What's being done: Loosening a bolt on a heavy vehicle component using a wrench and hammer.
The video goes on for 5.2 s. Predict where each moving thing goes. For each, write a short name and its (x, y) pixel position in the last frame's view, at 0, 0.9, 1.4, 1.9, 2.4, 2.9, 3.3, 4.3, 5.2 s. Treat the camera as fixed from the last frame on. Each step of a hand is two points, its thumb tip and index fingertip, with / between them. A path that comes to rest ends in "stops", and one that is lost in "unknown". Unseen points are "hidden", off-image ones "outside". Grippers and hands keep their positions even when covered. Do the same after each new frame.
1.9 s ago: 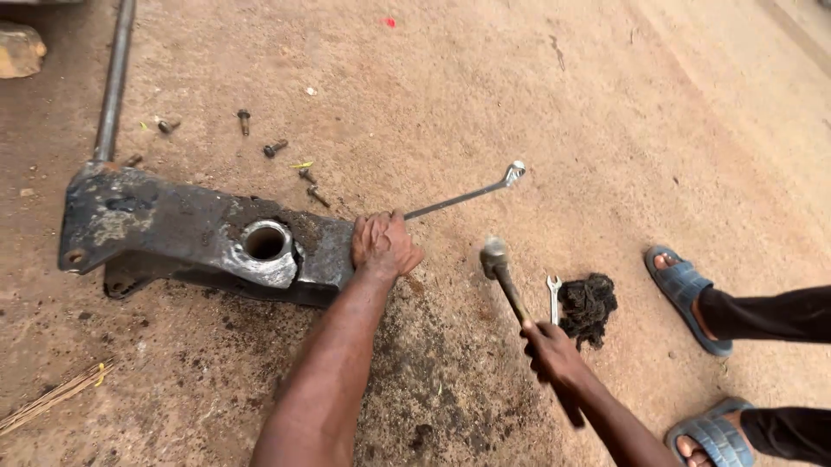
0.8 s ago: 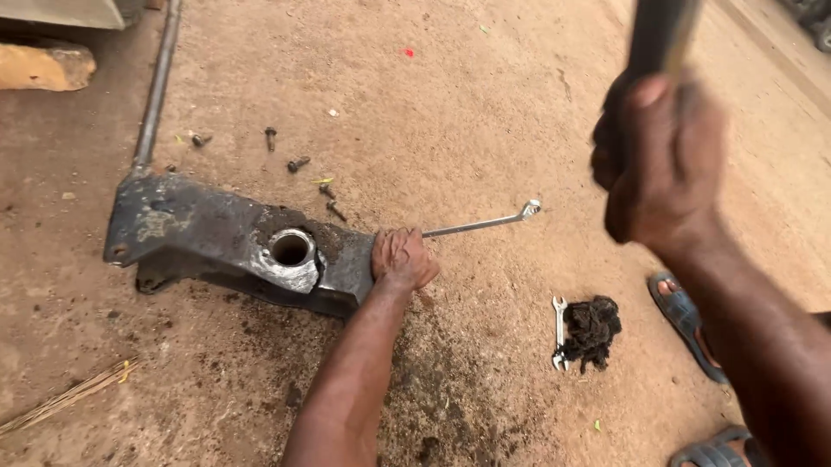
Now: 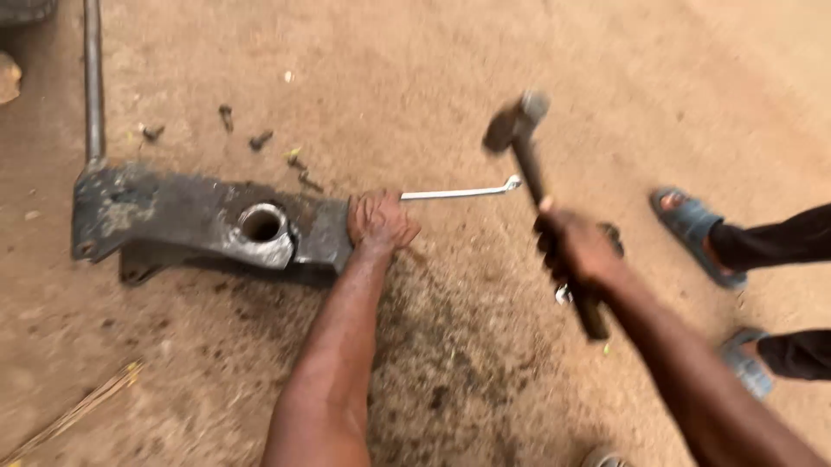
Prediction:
wooden-handled hammer: (540, 195) (715, 77) (761, 120) (608, 254) (535, 242) (535, 242) (535, 242) (529, 308) (651, 149)
long offset ring wrench: (454, 193) (458, 215) (451, 223) (448, 220) (459, 227) (467, 200) (456, 209) (462, 211) (452, 221)
heavy dark steel bracket: (223, 227) (234, 233) (237, 230) (243, 219) (287, 222) (250, 222) (241, 221) (240, 224) (234, 220)
left hand: (411, 240)/(396, 224) (416, 235)/(402, 200) (405, 237)/(396, 218) (409, 229)/(396, 214) (423, 236)/(401, 216) (411, 232)/(397, 214) (405, 231)/(388, 220) (412, 240)/(399, 209) (400, 236)/(395, 222)
right hand: (546, 202)/(542, 236) (654, 151)/(611, 174) (746, 166)/(678, 178) (586, 277)/(576, 302) (483, 258)/(501, 235) (454, 203)/(450, 206) (448, 208)/(443, 213) (528, 327)/(535, 336) (653, 181)/(617, 202)

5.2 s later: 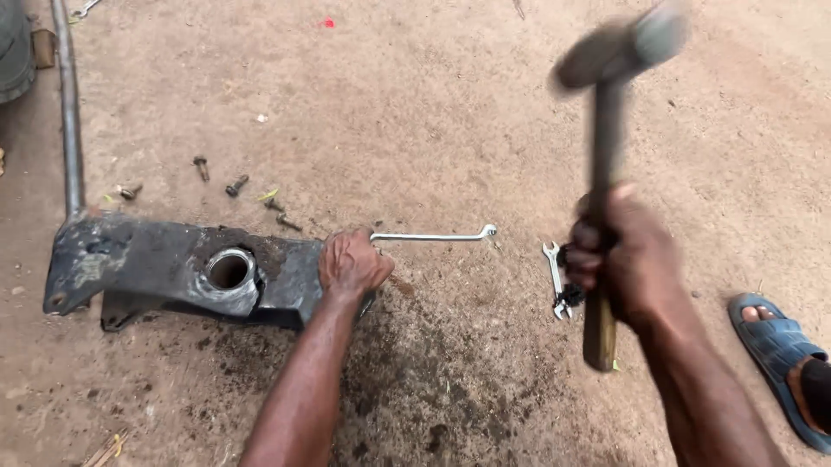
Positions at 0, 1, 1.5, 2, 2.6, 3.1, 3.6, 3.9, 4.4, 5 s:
wooden-handled hammer: (606, 162) (551, 350) (551, 350) (536, 343) (517, 333) (723, 196) (530, 247) (518, 219) (536, 336) (515, 317)
long offset ring wrench: (428, 237) (429, 254) (432, 230) (432, 237) (435, 229) (433, 229) (430, 236) (435, 240) (431, 254) (435, 244)
left hand: (375, 260)/(370, 245) (375, 272)/(370, 248) (375, 270)/(368, 243) (374, 267)/(362, 250) (383, 274)/(367, 231) (379, 267)/(363, 231) (386, 260)/(363, 232) (388, 268)/(367, 235) (390, 271)/(369, 244) (380, 282)/(367, 237)
right hand: (620, 189)/(583, 215) (484, 293)/(504, 268) (421, 229)/(424, 235) (450, 256)/(453, 228) (524, 342)/(538, 349) (598, 186)/(562, 219) (587, 219)/(554, 251) (499, 256)/(487, 283) (548, 336)/(563, 345) (430, 247)/(437, 251)

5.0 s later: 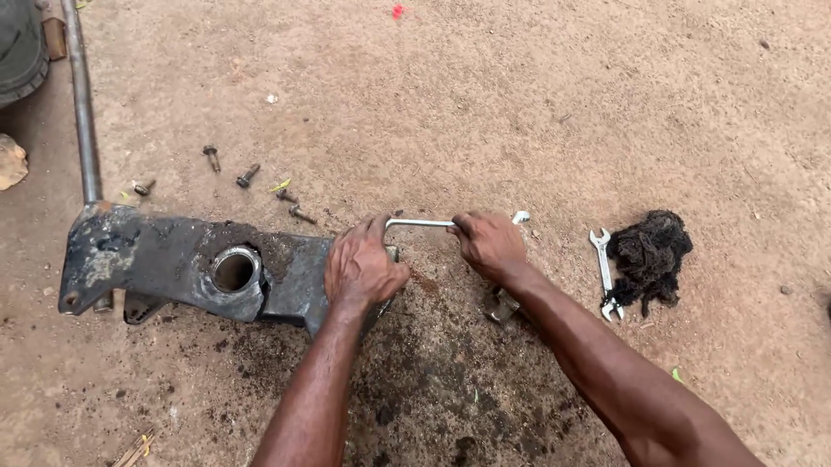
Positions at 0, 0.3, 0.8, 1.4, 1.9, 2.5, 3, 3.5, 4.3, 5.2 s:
wooden-handled hammer: (506, 306) (506, 306) (506, 306) (526, 352) outside (393, 443) (475, 374) (496, 347) (521, 412) (521, 412)
long offset ring wrench: (454, 224) (451, 210) (456, 220) (452, 213) (451, 215) (447, 225) (444, 244) (441, 240) (442, 250) (454, 223)
left hand: (393, 266)/(381, 218) (391, 263)/(378, 229) (388, 259)/(379, 235) (391, 252)/(381, 233) (391, 253)/(377, 231) (397, 251)/(373, 228) (405, 251)/(376, 211) (386, 256)/(374, 237) (389, 279)/(377, 236) (389, 269)/(374, 247)
right hand: (449, 227)/(458, 231) (443, 208)/(464, 216) (456, 234)/(457, 211) (547, 335)/(562, 345) outside/(788, 161) (614, 236)/(564, 272) (559, 260)/(534, 286) (545, 288)/(519, 314) (442, 255)/(442, 251) (451, 223)/(454, 225)

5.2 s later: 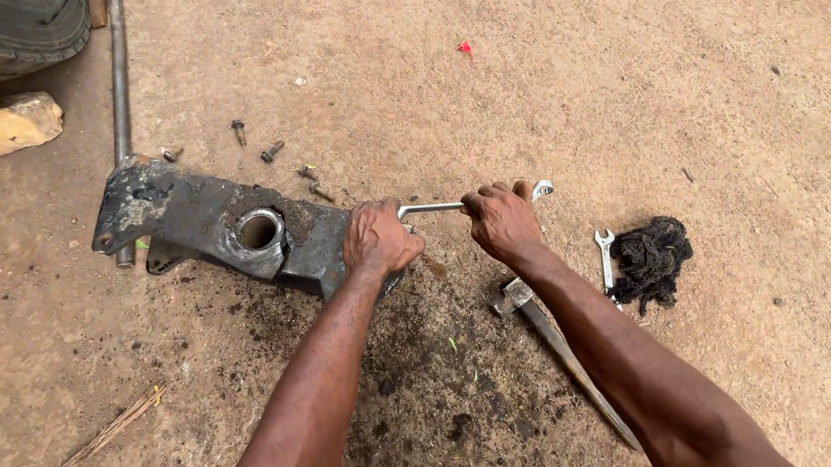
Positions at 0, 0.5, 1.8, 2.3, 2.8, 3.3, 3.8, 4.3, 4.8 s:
wooden-handled hammer: (558, 348) (538, 347) (502, 296) (533, 288) (552, 345) (547, 356) (547, 356) (547, 356) (551, 345)
long offset ring wrench: (470, 205) (472, 206) (452, 206) (453, 210) (459, 219) (451, 227) (468, 194) (471, 206) (475, 203)
heavy dark steel bracket: (231, 224) (229, 216) (207, 215) (215, 203) (235, 226) (301, 236) (231, 223) stops
left hand: (407, 242)/(393, 221) (403, 234)/(396, 213) (400, 229)/(387, 194) (413, 238)/(395, 192) (413, 241)/(400, 199) (408, 250)/(394, 203) (401, 247)/(398, 213) (403, 246)/(395, 216) (407, 236)/(400, 208)
right hand: (467, 205)/(468, 208) (537, 340)/(562, 325) (569, 255)/(538, 280) (547, 275)/(532, 296) (550, 357)/(576, 358) (466, 232)/(473, 216) (475, 189)/(485, 197) (484, 216)/(484, 200) (553, 352)/(569, 362)

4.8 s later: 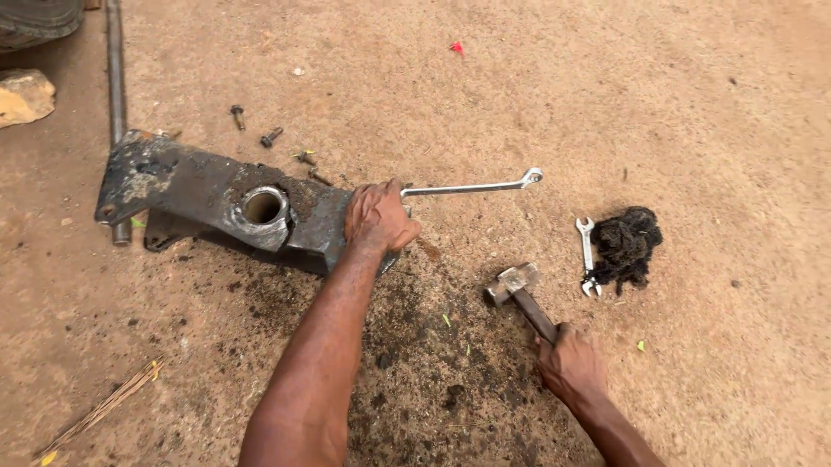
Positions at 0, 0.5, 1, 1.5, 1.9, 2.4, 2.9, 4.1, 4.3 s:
wooden-handled hammer: (540, 322) (722, 116) (629, 103) (567, 214) (505, 273) (560, 312) (553, 269) stops
long offset ring wrench: (467, 188) (463, 184) (458, 195) (456, 214) (449, 211) (448, 221) (461, 213) (457, 198) (453, 199)
left hand: (404, 220)/(396, 194) (398, 219)/(389, 193) (400, 219)/(390, 190) (406, 227)/(390, 202) (402, 227)/(390, 196) (395, 231)/(387, 207) (400, 240)/(395, 196) (398, 225)/(387, 200) (400, 223)/(388, 194)
right hand: (542, 333)/(557, 343) (790, 22)/(723, 89) (657, 112)/(614, 143) (588, 200)/(557, 221) (510, 253)/(495, 277) (548, 314)/(570, 311) (457, 217)/(459, 223) (449, 209)/(455, 208) (433, 219)/(449, 207)

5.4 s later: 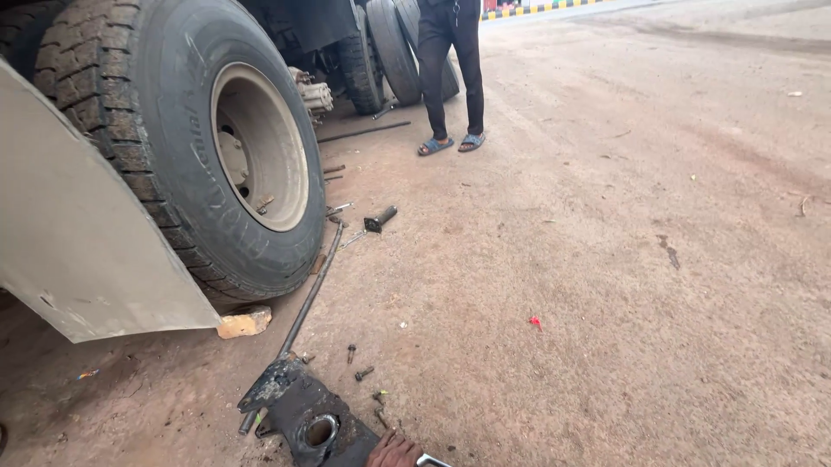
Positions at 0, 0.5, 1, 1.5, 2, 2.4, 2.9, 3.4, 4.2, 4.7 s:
long offset ring wrench: (436, 462) outside outside outside outside outside outside outside outside outside
left hand: (419, 453)/(414, 451) outside/(420, 451) outside/(433, 455) outside/(431, 455) outside/(437, 454) outside/(434, 454) outside/(431, 460) outside/(430, 464) outside/(428, 466) outside/(426, 462)

